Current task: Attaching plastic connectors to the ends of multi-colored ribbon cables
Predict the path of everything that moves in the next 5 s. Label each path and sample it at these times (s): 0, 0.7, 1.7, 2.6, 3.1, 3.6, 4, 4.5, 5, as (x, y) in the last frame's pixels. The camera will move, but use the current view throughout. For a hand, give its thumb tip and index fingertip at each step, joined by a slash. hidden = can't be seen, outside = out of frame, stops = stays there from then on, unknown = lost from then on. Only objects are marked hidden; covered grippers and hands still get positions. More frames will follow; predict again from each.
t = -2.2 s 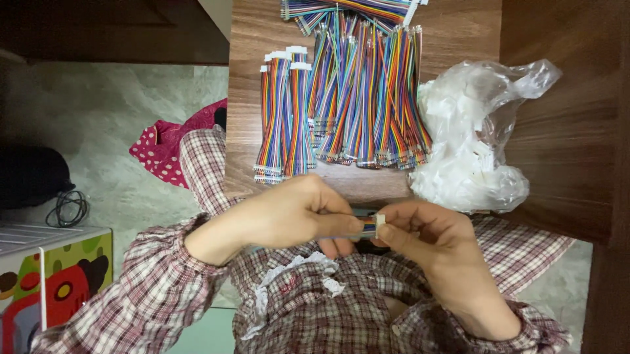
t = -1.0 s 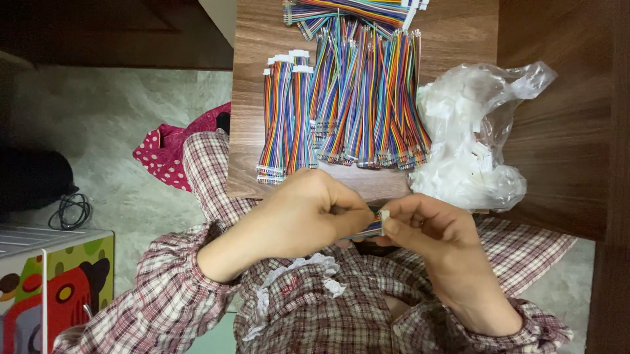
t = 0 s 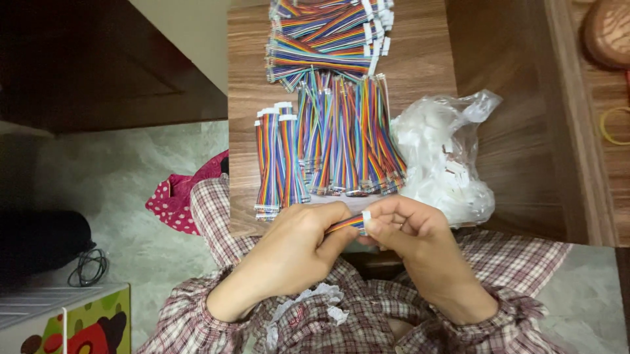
rainbow ribbon cable: (341, 226) (350, 238) (360, 217) (264, 164) (286, 158) stops
clear plastic bag of white connectors: (441, 162) (441, 162) (441, 162) (441, 162) (429, 153) (440, 159) (438, 157) (436, 166) (440, 170)
white plastic connector: (366, 221) (372, 228) (378, 212) (257, 114) (272, 114) stops
left hand: (354, 231)/(343, 240) (351, 224)/(343, 234) (363, 219)/(349, 224) (258, 135)/(267, 123) (299, 162)/(299, 142) (379, 193)/(381, 170) (394, 197)/(395, 147) (374, 185)/(364, 161) (361, 173)/(356, 156)
right hand: (369, 225)/(365, 219) (374, 230)/(367, 228) (384, 213)/(377, 205) (465, 164)/(446, 150) (415, 213)/(425, 155) (432, 182)/(433, 166) (423, 191)/(423, 165) (430, 172)/(428, 160) (425, 162)/(427, 151)

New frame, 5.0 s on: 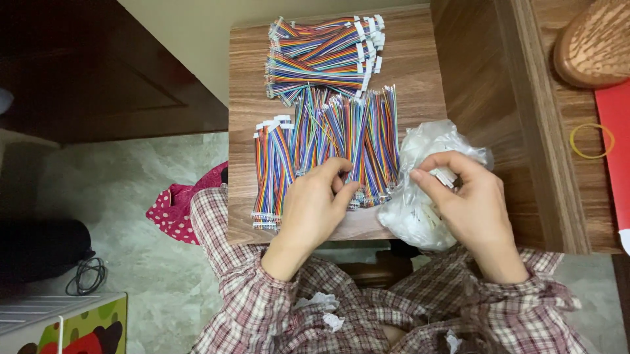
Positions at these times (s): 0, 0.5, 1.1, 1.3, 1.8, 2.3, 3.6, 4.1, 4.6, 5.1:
rainbow ribbon cable: (354, 149) (349, 164) (353, 112) (343, 114) (324, 127) (333, 193) (333, 215) (331, 211) (324, 203) (311, 212)
white plastic connector: hidden hidden hidden hidden hidden hidden hidden hidden (380, 168) (356, 170)
handful of white plastic connectors: (443, 177) (430, 185) (407, 186) (400, 186) (385, 186) hidden hidden hidden (389, 184) (380, 192)
left hand: (356, 185)/(352, 168) (336, 206)/(336, 183) (351, 180)/(338, 153) (359, 170)/(364, 165) (353, 155)/(360, 159) (331, 134)/(345, 139) (360, 179)/(367, 180) (357, 177)/(363, 174) (344, 171)/(351, 165) (344, 185)/(352, 179)
right hand: (417, 175)/(419, 164) (434, 172)/(418, 167) (361, 184)/(375, 198) (359, 175)/(355, 174) (351, 186)/(349, 185) (366, 161)/(357, 168) (358, 151)/(355, 163) (365, 148)/(372, 174) (380, 148)/(350, 138) (366, 170)/(348, 161)

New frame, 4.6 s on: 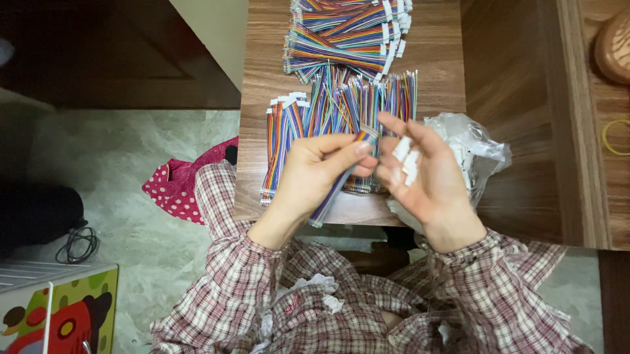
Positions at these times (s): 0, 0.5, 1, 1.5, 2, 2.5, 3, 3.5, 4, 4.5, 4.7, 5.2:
rainbow ribbon cable: (342, 179) (329, 187) (327, 198) (313, 195) (314, 194) (313, 196) (312, 199) (356, 182) (350, 186) (353, 180) (351, 168) (309, 176)
white plastic connector: (402, 148) (375, 150) (364, 156) (372, 168) (371, 171) (370, 175) (370, 180) (371, 181) (364, 181) (366, 179) (375, 169) (374, 169)
handful of white plastic connectors: (409, 166) (398, 174) (392, 183) (399, 188) (402, 187) (404, 184) (406, 180) (408, 177) (392, 183) (394, 182) (401, 169) hidden
left hand: (367, 148)/(373, 143) (365, 162)/(372, 158) (371, 180)/(379, 177) (357, 181)/(361, 182) (355, 183)/(357, 186) (355, 187)/(356, 188) (355, 189)/(356, 193) (358, 190)/(358, 194) (349, 186)/(351, 197) (356, 182)/(356, 198) (360, 173)/(360, 161) (356, 177)/(353, 178)
right hand: (404, 128)/(373, 116) (386, 151)/(367, 140) (373, 161)/(361, 144) (381, 168)/(368, 162) (379, 171)/(368, 165) (376, 177)/(367, 170) (374, 181)/(369, 177) (373, 182)/(369, 176) (362, 180)/(362, 172) (366, 182)/(365, 177) (375, 172)/(371, 163) (377, 168)/(371, 161)

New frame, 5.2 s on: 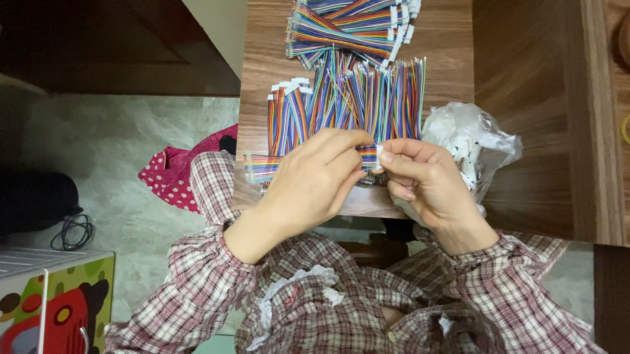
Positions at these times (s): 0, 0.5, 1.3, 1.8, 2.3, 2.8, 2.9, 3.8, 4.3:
rainbow ribbon cable: (315, 163) (315, 157) (296, 129) stops
rainbow ribbon cable: hidden hidden (376, 131) (385, 112) (346, 128) (340, 151) (341, 155) (352, 218) (350, 217)
white plastic connector: (380, 158) (371, 140) (318, 84) stops
handful of white plastic connectors: hidden hidden hidden hidden (405, 197) (404, 211) (402, 212) hidden hidden
left hand: (361, 167)/(358, 167) (354, 154)/(349, 158) (361, 157)/(347, 172) (372, 174)/(388, 176) (365, 150)/(374, 157) (326, 94)/(343, 96) (339, 104)/(352, 110) (386, 192)/(386, 199) (385, 192)/(385, 201)
right hand: (382, 158)/(376, 150) (382, 148)/(377, 147) (372, 181)/(363, 198) (372, 189)/(365, 179) (365, 201)/(364, 198) (365, 218)/(362, 216) (359, 216)/(351, 211) (385, 159)/(372, 169) (381, 163)/(375, 171)

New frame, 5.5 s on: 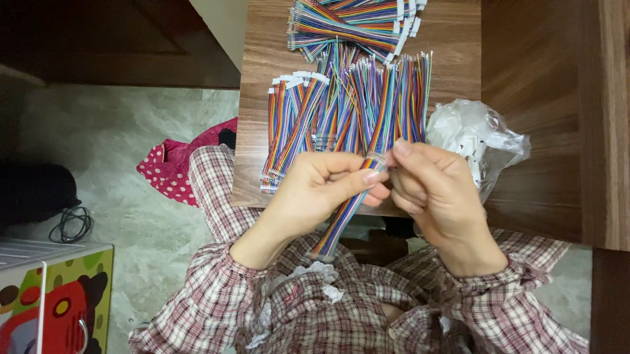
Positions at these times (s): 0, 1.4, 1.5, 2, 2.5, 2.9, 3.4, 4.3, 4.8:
rainbow ribbon cable: (348, 208) (330, 192) (329, 193) (318, 206) (316, 207) stops
white plastic connector: hidden (366, 152) (364, 157) (383, 187) (378, 187) (376, 191) (376, 195) (373, 191) (369, 190)
handful of white plastic connectors: hidden hidden (399, 163) (402, 170) (404, 177) (406, 182) (410, 186) (414, 185) (410, 189)
left hand: (375, 178)/(387, 179) (368, 171)/(374, 176) (365, 173)/(372, 178) (362, 203)/(359, 211) (361, 202)/(356, 210) (362, 202)/(352, 214) (360, 205)/(353, 215) (361, 204)/(350, 213) (360, 202)/(347, 213)
right hand: (400, 146)/(387, 167) (378, 156)/(369, 145) (376, 172)/(363, 150) (392, 190)/(379, 179) (387, 191)/(377, 179) (385, 195)/(376, 186) (385, 202)/(379, 189) (380, 195)/(378, 188) (370, 195)/(371, 190)

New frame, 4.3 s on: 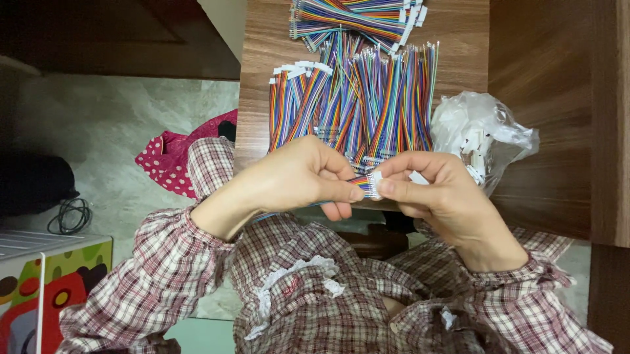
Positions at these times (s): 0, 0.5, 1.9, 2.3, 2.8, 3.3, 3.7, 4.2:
rainbow ribbon cable: (317, 203) (316, 203) (310, 175) (306, 180) (316, 177) (310, 119) stops
rainbow ribbon cable: hidden hidden hidden hidden hidden hidden (411, 106) (425, 91)
white plastic connector: (375, 184) (370, 183) (381, 175) (376, 177) (382, 167) (309, 72) stops
left hand: (363, 197)/(351, 205) (362, 194)/(348, 206) (359, 178)/(352, 179) (350, 188)/(352, 186) (363, 180)/(361, 173) (334, 114)/(329, 89) (399, 150)/(377, 159) (395, 137)/(397, 144)
right hand: (382, 188)/(380, 180) (372, 188)/(373, 182) (385, 177)/(379, 171) (380, 180)/(378, 174) (388, 168)/(379, 172) (387, 161)/(411, 151) (393, 165)/(411, 153) (447, 140)/(443, 135)

